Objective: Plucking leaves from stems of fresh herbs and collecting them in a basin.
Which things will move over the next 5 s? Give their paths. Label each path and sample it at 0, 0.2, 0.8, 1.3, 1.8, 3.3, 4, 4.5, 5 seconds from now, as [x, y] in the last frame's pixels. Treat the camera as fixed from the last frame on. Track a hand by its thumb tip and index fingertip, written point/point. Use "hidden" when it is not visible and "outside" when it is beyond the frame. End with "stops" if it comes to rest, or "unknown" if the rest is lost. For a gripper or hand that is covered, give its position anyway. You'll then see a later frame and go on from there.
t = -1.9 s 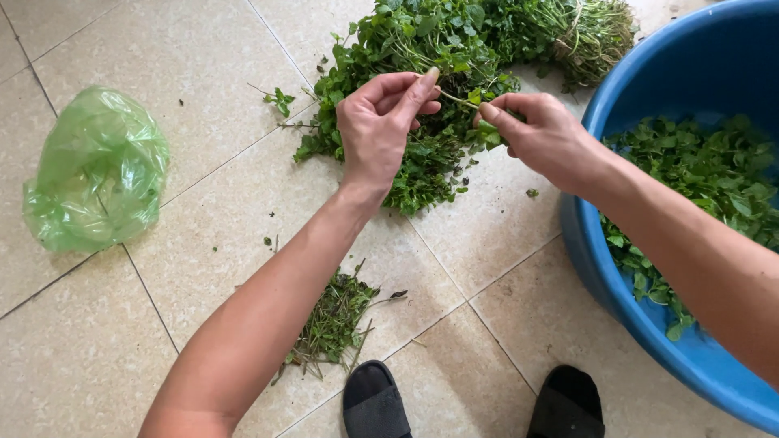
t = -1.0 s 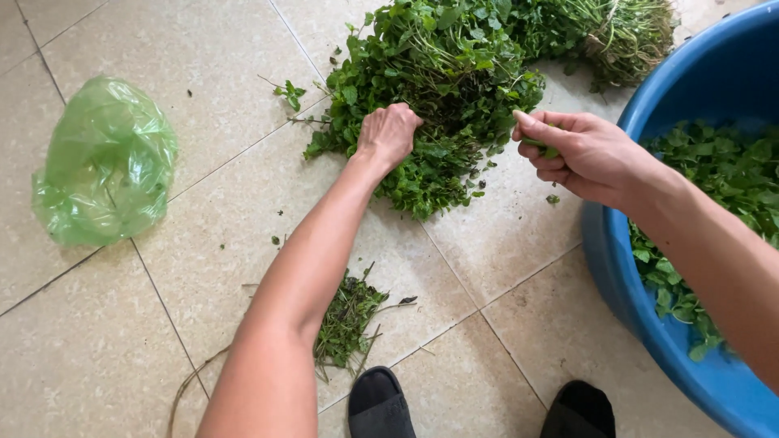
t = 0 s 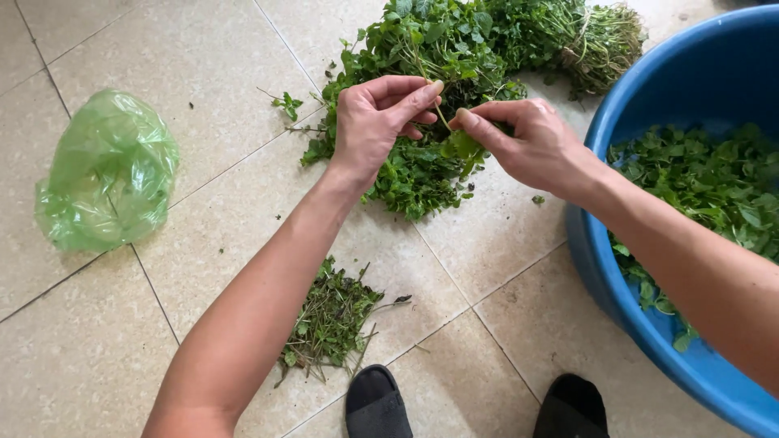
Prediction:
leafy herb sprig: [444, 122] [444, 119] [437, 97] [437, 100] [446, 137] hidden hidden hidden hidden
leafy herb sprig: hidden hidden hidden hidden hidden [405, 96] [434, 161] hidden hidden
handful of herb leaves: [502, 129] [509, 125] [499, 132] [515, 100] [479, 132] [469, 104] [512, 148] [525, 145] [535, 148]
left hand: [430, 88]/[429, 82] [425, 82]/[424, 77] [412, 77]/[414, 77] [414, 92]/[414, 89] [421, 139]/[423, 135] [394, 73]/[399, 77] [416, 155]/[419, 155] [380, 178]/[387, 180] [402, 148]/[411, 146]
right hand: [462, 121]/[459, 123] [477, 113]/[467, 111] [476, 124]/[478, 126] [507, 70]/[509, 93] [460, 128]/[463, 134] [437, 83]/[425, 98] [500, 115]/[490, 134] [508, 109]/[505, 131] [517, 111]/[516, 135]

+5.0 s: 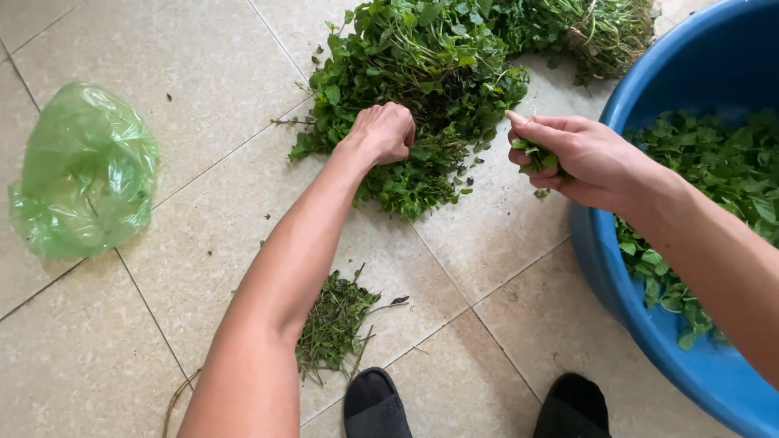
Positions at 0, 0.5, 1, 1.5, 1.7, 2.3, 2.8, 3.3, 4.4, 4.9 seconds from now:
leafy herb sprig: hidden [424, 122] [466, 143] [456, 138] [463, 144] [459, 115] [393, 177] hidden hidden hidden
leafy herb sprig: hidden hidden hidden hidden hidden hidden hidden hidden [434, 119] [471, 138]
handful of herb leaves: [536, 157] [521, 153] [497, 154] [506, 144] [502, 149] [500, 151] [514, 155] [550, 138] [491, 137] [500, 132]
left hand: [394, 147]/[404, 145] [417, 85]/[414, 91] [452, 105]/[461, 108] [448, 104]/[447, 104] [458, 107]/[458, 107] [444, 92]/[444, 88] [392, 193]/[394, 197] [374, 176]/[375, 177] [409, 64]/[417, 64] [445, 94]/[450, 76]
right hand: [516, 116]/[515, 142] [498, 124]/[477, 140] [467, 127]/[466, 135] [477, 119]/[473, 122] [465, 136]/[464, 134] [475, 127]/[467, 133] [502, 119]/[486, 141] [552, 89]/[541, 112] [446, 137]/[437, 124] [465, 115]/[465, 139]

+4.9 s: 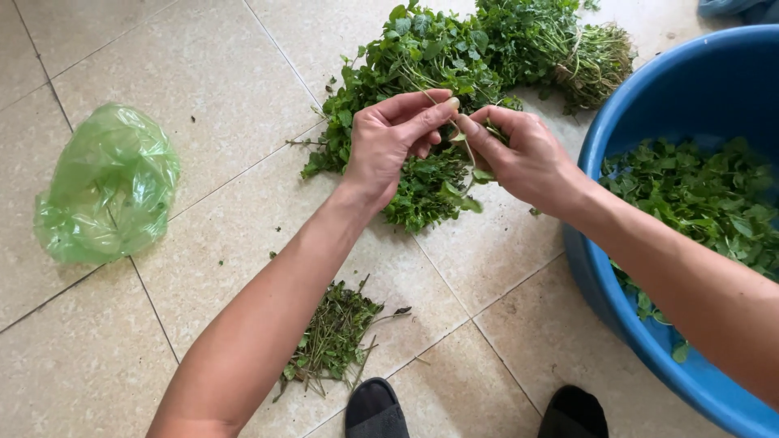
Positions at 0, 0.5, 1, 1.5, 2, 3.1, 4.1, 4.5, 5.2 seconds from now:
leafy herb sprig: [466, 146] [446, 125] [467, 133] [443, 127] [441, 110] hidden hidden hidden hidden
leafy herb sprig: hidden hidden hidden hidden hidden hidden [472, 124] [467, 124] [483, 137]
handful of herb leaves: [492, 140] [502, 132] [513, 125] [508, 121] [485, 142] [706, 160] hidden hidden hidden
left hand: [443, 107]/[447, 93] [444, 105]/[443, 95] [441, 88]/[440, 77] [416, 80]/[414, 78] [419, 85]/[416, 85] [441, 100]/[441, 103] [437, 135]/[452, 135] [449, 118]/[452, 113] [474, 144]/[478, 136]
right hand: [460, 125]/[461, 147] [455, 136]/[450, 134] [487, 111]/[476, 129] [471, 113]/[459, 125] [454, 141]/[453, 152] [675, 155]/[673, 158] [497, 121]/[498, 136] [490, 133]/[489, 146] [507, 117]/[481, 105]

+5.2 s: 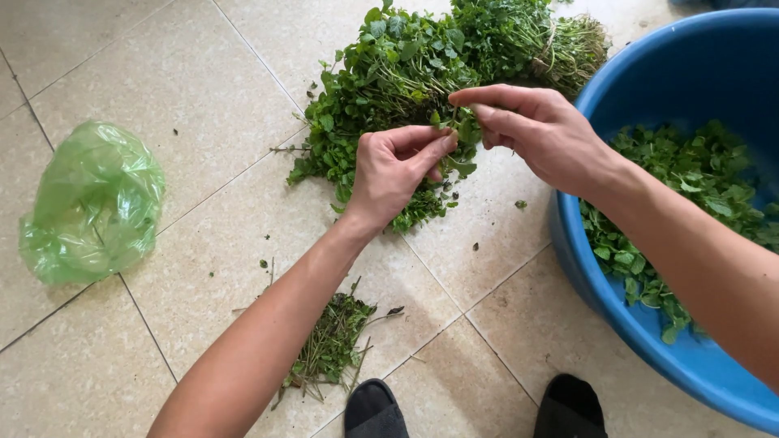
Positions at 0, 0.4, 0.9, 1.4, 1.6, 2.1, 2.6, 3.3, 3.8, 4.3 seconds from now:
leafy herb sprig: [458, 134] [454, 150] [421, 175] [443, 194] [429, 180] [422, 169] [383, 197] hidden hidden hidden
handful of herb leaves: hidden hidden [515, 134] [481, 171] [489, 155] [450, 183] [438, 212] [482, 180] [492, 182] [500, 185]
left hand: [449, 141]/[453, 134] [452, 153]/[461, 158] [419, 151]/[426, 150] [455, 174]/[454, 169] [435, 154]/[436, 157] [420, 155]/[420, 152] [374, 197]/[378, 197] [322, 93]/[312, 88] [285, 177]/[285, 181] [375, 160]/[375, 155]
right hand: [479, 113]/[453, 103] [454, 145]/[438, 136] [478, 135]/[489, 161] [447, 195]/[463, 183] [453, 176]/[466, 175] [422, 176]/[418, 186] [430, 197]/[430, 214] [469, 162]/[458, 175] [461, 160]/[451, 172] [471, 166]/[461, 179]

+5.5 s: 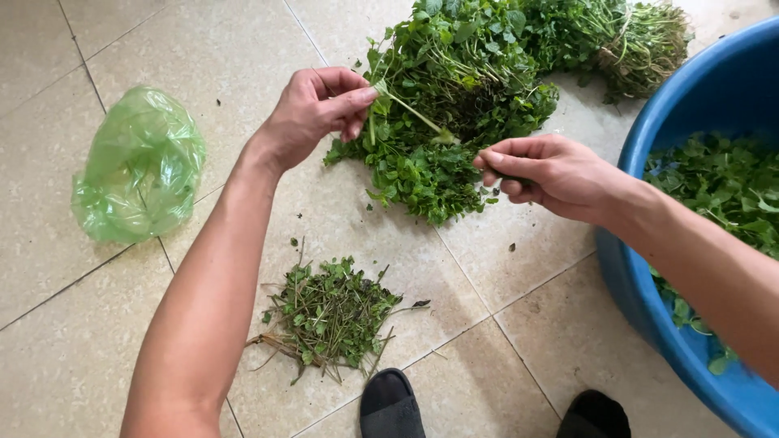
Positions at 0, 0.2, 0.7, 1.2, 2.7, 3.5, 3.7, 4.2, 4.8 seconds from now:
leafy herb sprig: [411, 112] [425, 112] [397, 142] hidden hidden hidden hidden hidden hidden
leafy herb sprig: hidden hidden hidden hidden [477, 111] [448, 111] [446, 118] [447, 174] hidden
handful of herb leaves: [511, 180] [478, 175] [467, 149] hidden [553, 96] [515, 135] [530, 116] [490, 164] [517, 162]
left hand: [370, 91]/[370, 102] [385, 93]/[385, 103] [375, 169]/[375, 178] [306, 318]/[297, 282] [475, 134]/[475, 144] [430, 89]/[433, 88] [431, 101]/[432, 90] [438, 187]/[441, 180] [385, 119]/[384, 116]
right hand: [493, 155]/[475, 168] [457, 153]/[435, 144] [452, 118]/[436, 125] [462, 120]/[461, 113] [508, 93]/[514, 101] [494, 128]/[483, 144] [503, 97]/[495, 118] [480, 146]/[475, 162] [504, 126]/[497, 149]

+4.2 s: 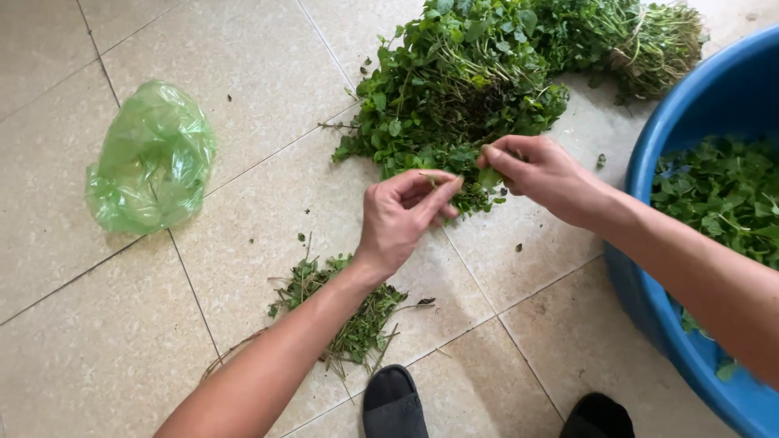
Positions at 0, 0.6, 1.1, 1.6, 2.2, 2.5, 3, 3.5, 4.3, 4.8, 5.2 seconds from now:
leafy herb sprig: hidden [403, 101] [468, 109] [480, 138] [456, 123] [458, 123] [472, 120] [469, 114] [464, 112] hidden hidden
handful of herb leaves: [499, 170] [527, 170] [531, 127] [558, 132] [543, 137] [528, 146] [525, 144] [523, 145] [519, 152] [567, 156] [571, 161]
left hand: [447, 193]/[451, 186] [394, 123]/[393, 120] [457, 130]/[454, 124] [475, 155]/[472, 153] [444, 99]/[450, 111] [441, 98]/[449, 106] [457, 101]/[458, 96] [471, 114]/[470, 105] [469, 117]/[464, 111] [368, 283]/[363, 275] [479, 151]/[478, 142]
right hand: [490, 152]/[485, 168] [515, 134]/[507, 156] [501, 109]/[483, 113] [518, 139]/[518, 144] [504, 129]/[487, 123] [490, 136]/[484, 123] [505, 126]/[503, 140] [486, 141]/[482, 136] [486, 142]/[484, 146] [558, 107]/[561, 139] [550, 126]/[528, 142]

